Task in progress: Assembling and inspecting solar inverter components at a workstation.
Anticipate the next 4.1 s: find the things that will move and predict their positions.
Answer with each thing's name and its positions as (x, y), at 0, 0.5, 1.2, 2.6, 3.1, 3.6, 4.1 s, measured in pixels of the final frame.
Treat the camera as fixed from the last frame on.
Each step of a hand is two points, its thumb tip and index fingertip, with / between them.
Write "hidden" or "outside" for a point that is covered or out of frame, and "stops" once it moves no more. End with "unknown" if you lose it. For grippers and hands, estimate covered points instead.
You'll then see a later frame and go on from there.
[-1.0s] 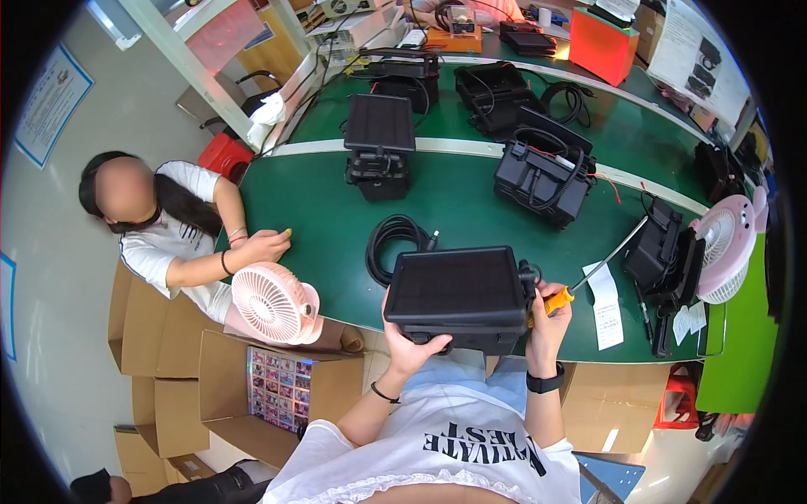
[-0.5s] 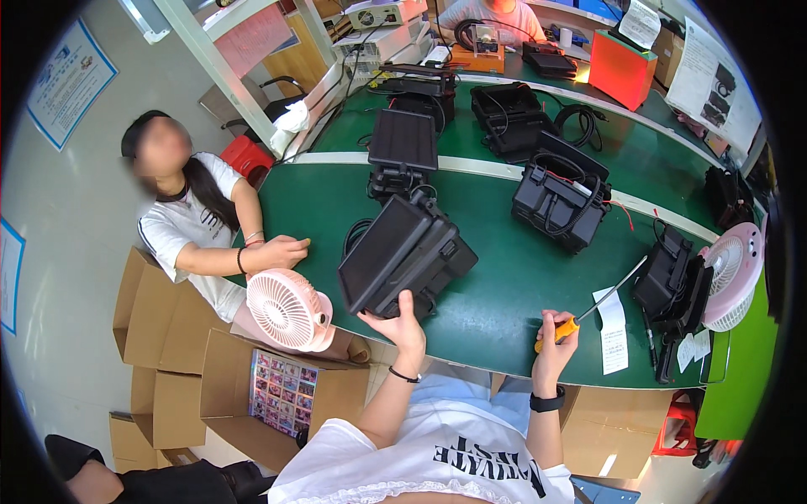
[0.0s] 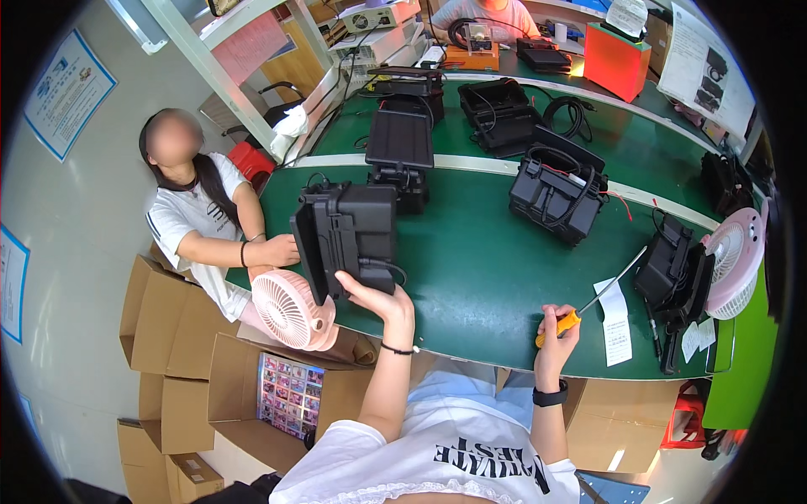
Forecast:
black solar panel box with coiled cable: (347, 239) (317, 205) (305, 188) (265, 193) stops
yellow-handled screwdriver: (583, 310) (581, 308) (575, 303) (636, 351) (638, 349) (638, 353) (611, 329)
black solar panel box with closed lid: (400, 154) (400, 154) (400, 154) (409, 138) (467, 159) (552, 178) (552, 178)
black solar panel box with loose cables: (410, 92) (410, 92) (410, 92) (410, 92) (410, 92) (410, 92) (369, 99)
left hand: (335, 274)/(339, 254) (302, 222)/(308, 220) (306, 193)/(280, 200) (420, 126)/(397, 113) (454, 149)/(436, 151) (511, 153)/(505, 146) (387, 136)/(371, 142)
right hand: (550, 309)/(557, 312) (546, 309)/(554, 311) (539, 308)/(547, 310) (606, 336)/(611, 343) (610, 334)/(613, 340) (611, 339)/(612, 347) (595, 337)/(602, 336)

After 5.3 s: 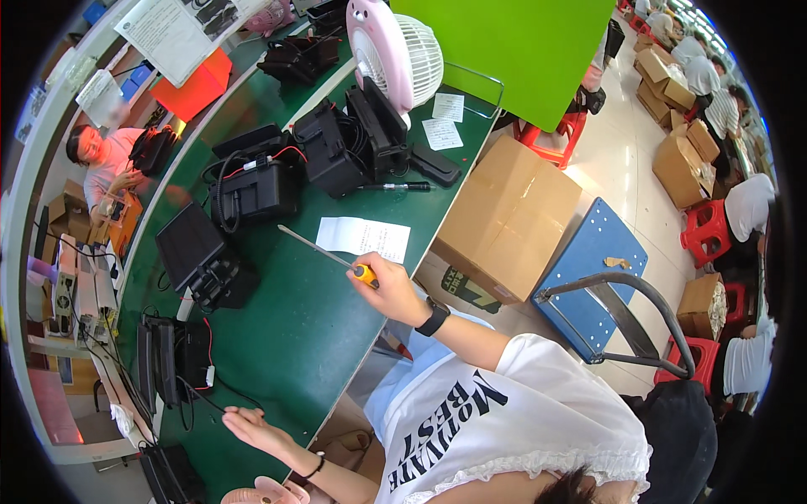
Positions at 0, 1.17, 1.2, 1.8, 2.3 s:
yellow-handled screwdriver: (340, 261) (385, 221) (385, 220) (360, 249) (295, 296)
black solar panel box with loose cables: (174, 359) (160, 416) (162, 415) (172, 467) (193, 434)
left hand: (224, 413)/(236, 407) (202, 394)/(164, 366) (201, 395)/(165, 361) (217, 411)/(172, 377) (182, 379)/(162, 368)
right hand: (352, 279)/(358, 266) (371, 252)/(380, 248) (371, 252)/(380, 248) (350, 288)/(362, 281) (297, 339)/(311, 330)

